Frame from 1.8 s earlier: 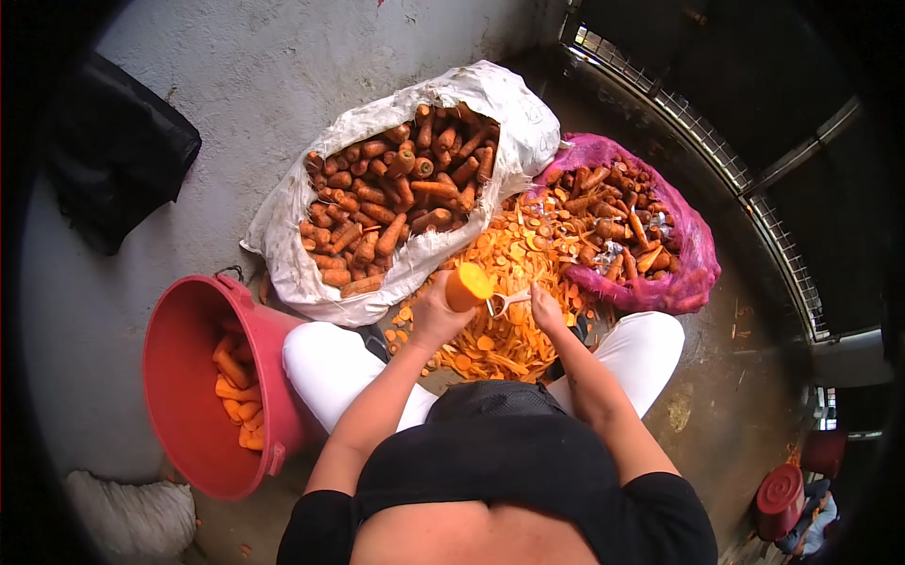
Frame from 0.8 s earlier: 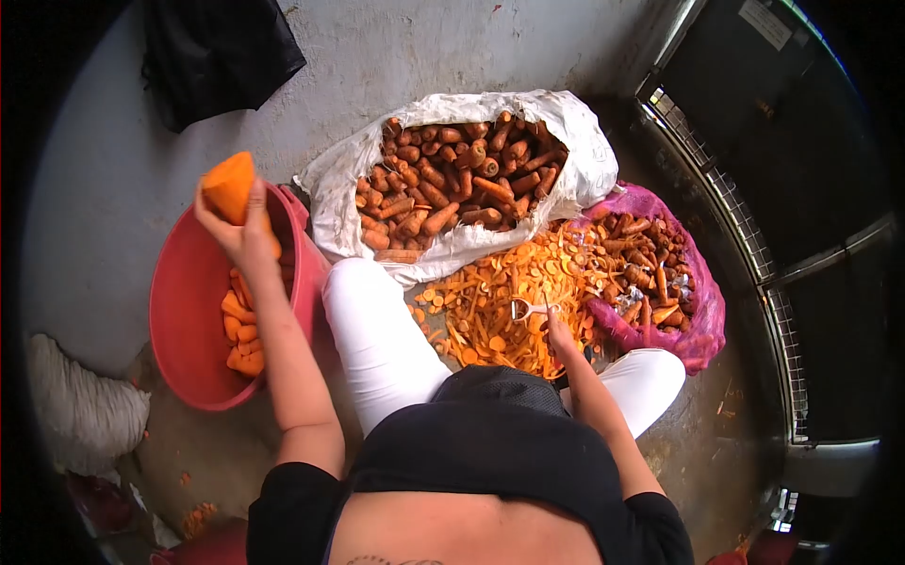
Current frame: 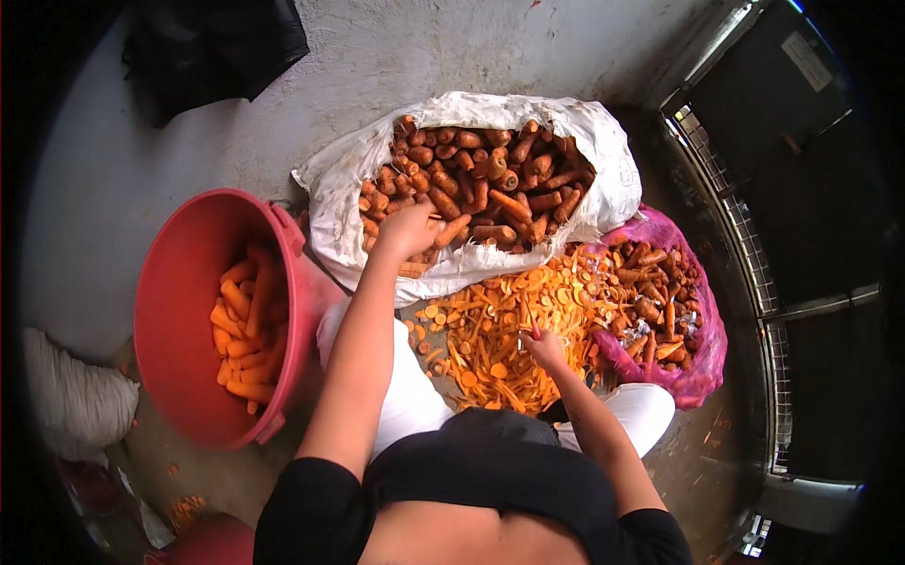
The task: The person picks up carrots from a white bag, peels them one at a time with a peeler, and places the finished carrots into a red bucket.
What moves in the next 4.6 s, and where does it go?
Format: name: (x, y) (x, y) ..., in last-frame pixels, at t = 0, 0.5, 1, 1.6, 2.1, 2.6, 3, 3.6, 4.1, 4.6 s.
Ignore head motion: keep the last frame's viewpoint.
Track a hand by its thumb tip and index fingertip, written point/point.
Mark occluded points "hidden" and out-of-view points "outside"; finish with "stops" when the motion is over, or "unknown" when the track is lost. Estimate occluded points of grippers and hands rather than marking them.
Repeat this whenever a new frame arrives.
large thick carrot: (451, 230) (451, 230) (450, 228) (510, 239) (545, 241) (558, 246) (557, 246) (537, 197) (507, 214) (501, 221)
Y-shaped vegetable peeler: (527, 336) hidden hidden (528, 347) (528, 347) (528, 347) (528, 347) (528, 347) (528, 347) (543, 345)
small red-handled knife: hidden hidden (456, 261) (536, 271) (565, 270) (570, 271) (569, 269) (548, 321) (545, 308) (554, 317)
left hand: (443, 226)/(429, 212) (452, 258)/(440, 261) (451, 253)/(438, 256) (525, 235)/(517, 236) (539, 260)/(535, 230) (548, 259)/(549, 237) (545, 258)/(546, 236) (539, 217)/(528, 206) (521, 207)/(507, 209) (508, 206)/(501, 216)
right hand: (520, 334)/(530, 345) (450, 234)/(465, 241) (444, 233)/(447, 240) (520, 265)/(515, 259) (579, 259)/(567, 271) (586, 262)/(577, 271) (583, 262)/(572, 272) (544, 313)/(550, 321) (554, 317)/(563, 310) (549, 340)/(549, 331)

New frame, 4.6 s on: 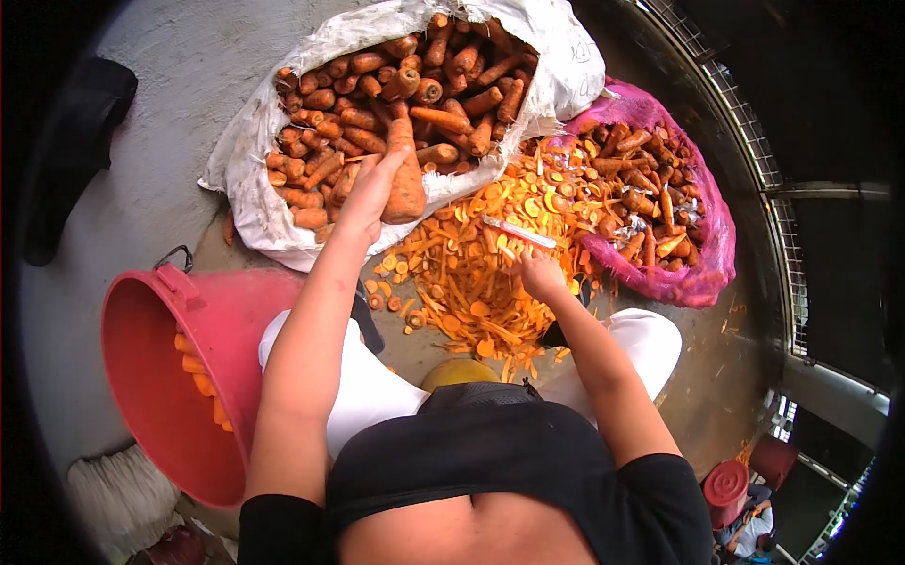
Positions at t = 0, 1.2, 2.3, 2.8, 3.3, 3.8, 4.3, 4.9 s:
large thick carrot: (403, 167) (439, 314) (479, 310) (489, 346) (482, 342) (495, 352) (479, 331) (475, 335)
Y-shaped vegetable peeler: (522, 271) (523, 276) (495, 317) (490, 339) (480, 330) (532, 219) (477, 323) (473, 322)
left hand: (404, 145)/(405, 156) (424, 291)/(456, 299) (470, 279)/(495, 285) (488, 308)/(509, 317) (473, 299)/(496, 305) (488, 329)/(512, 335) (469, 299)/(491, 298) (460, 296)/(489, 299)
right hand: (524, 270)/(523, 259) (546, 316)/(539, 303) (518, 297)/(540, 310) (508, 317)/(529, 326) (499, 310)/(516, 316) (550, 217)/(561, 232) (508, 301)/(523, 309) (496, 302)/(510, 303)

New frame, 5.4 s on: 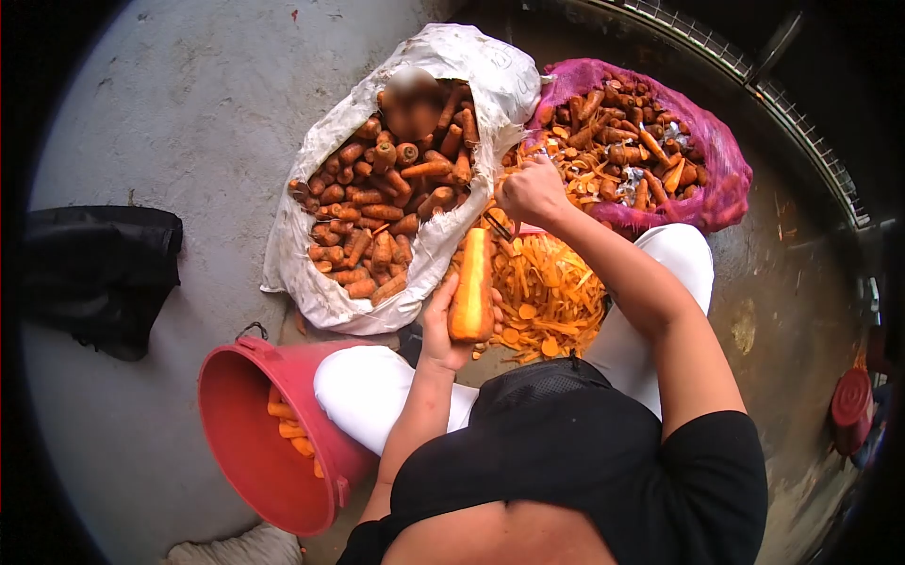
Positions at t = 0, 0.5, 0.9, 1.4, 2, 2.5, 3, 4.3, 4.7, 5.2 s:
Y-shaped vegetable peeler: (502, 216) (482, 290) (478, 295) (502, 218) (484, 295) (484, 254) (500, 186) (480, 242) (481, 217) (482, 296)
left hand: (449, 277)/(485, 272) (451, 274)/(473, 268) (450, 274)/(476, 269) (458, 291)/(490, 290) (454, 275)/(476, 270) (455, 277)/(481, 276) (445, 284)/(476, 278) (454, 285)/(478, 284) (446, 276)/(473, 267) (455, 273)/(479, 268)
right hand: (501, 190)/(521, 199) (468, 255)/(489, 256) (466, 256)/(484, 258) (491, 192)/(513, 200) (470, 265)/(487, 265) (475, 220)/(490, 228) (504, 159)/(520, 174) (478, 208)/(496, 218) (482, 183)/(488, 201) (467, 264)/(487, 264)

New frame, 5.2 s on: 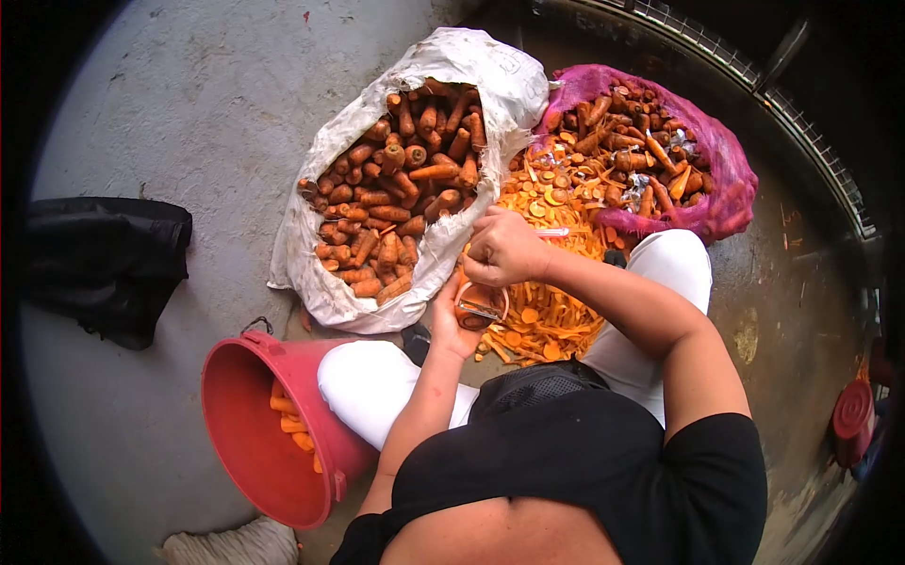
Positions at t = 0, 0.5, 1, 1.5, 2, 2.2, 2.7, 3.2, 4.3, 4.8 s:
Y-shaped vegetable peeler: (482, 297) (485, 253) (489, 231) (481, 301) (481, 252) (501, 196) (474, 288) (473, 285) (488, 301) (477, 286)
right hand: (469, 265)/(488, 265) (478, 216)/(489, 223) (482, 200)/(500, 213) (466, 268)/(484, 268) (473, 219)/(487, 226) (511, 165)/(524, 180) (465, 247)/(484, 252) (468, 247)/(485, 253) (476, 266)/(495, 268) (470, 248)/(488, 256)

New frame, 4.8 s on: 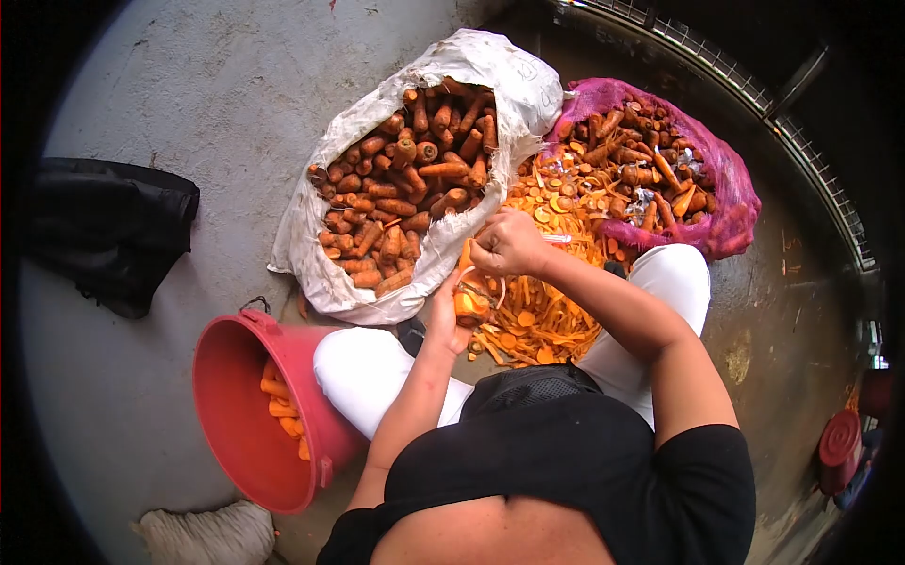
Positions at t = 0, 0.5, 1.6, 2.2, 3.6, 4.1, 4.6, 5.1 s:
Y-shaped vegetable peeler: (481, 281) (501, 232) (510, 218) (488, 301) (489, 299) (513, 216) (487, 287) (505, 228)
left hand: (453, 269)/(476, 266) (445, 265)/(472, 267) (463, 284)/(489, 290) (465, 273)/(487, 274) (465, 271)/(488, 272) (465, 277)/(494, 288) (461, 266)/(486, 269) (466, 277)/(494, 283)
right hand: (477, 243)/(494, 252) (502, 201)/(512, 219) (510, 183)/(525, 199) (480, 268)/(502, 272) (484, 264)/(505, 269) (514, 187)/(528, 201) (482, 250)/(499, 257) (502, 196)/(518, 210)

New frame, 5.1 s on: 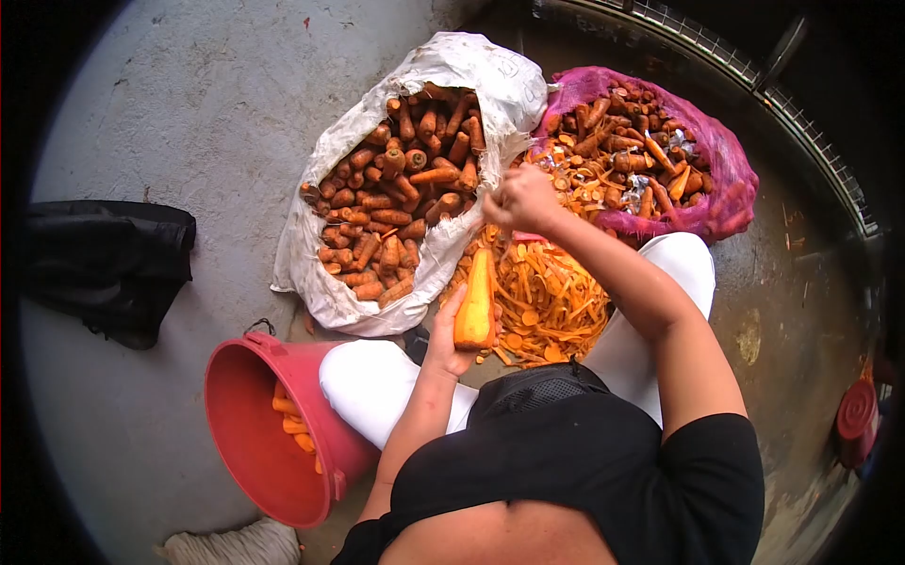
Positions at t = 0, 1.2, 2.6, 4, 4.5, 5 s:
Y-shaped vegetable peeler: (493, 232) (512, 202) (515, 200) (479, 311) (507, 231) (483, 313)
right hand: (487, 200)/(505, 212) (519, 179)/(538, 200) (520, 175)/(527, 191) (468, 277)/(485, 277) (504, 198)/(525, 208) (474, 277)/(492, 280)

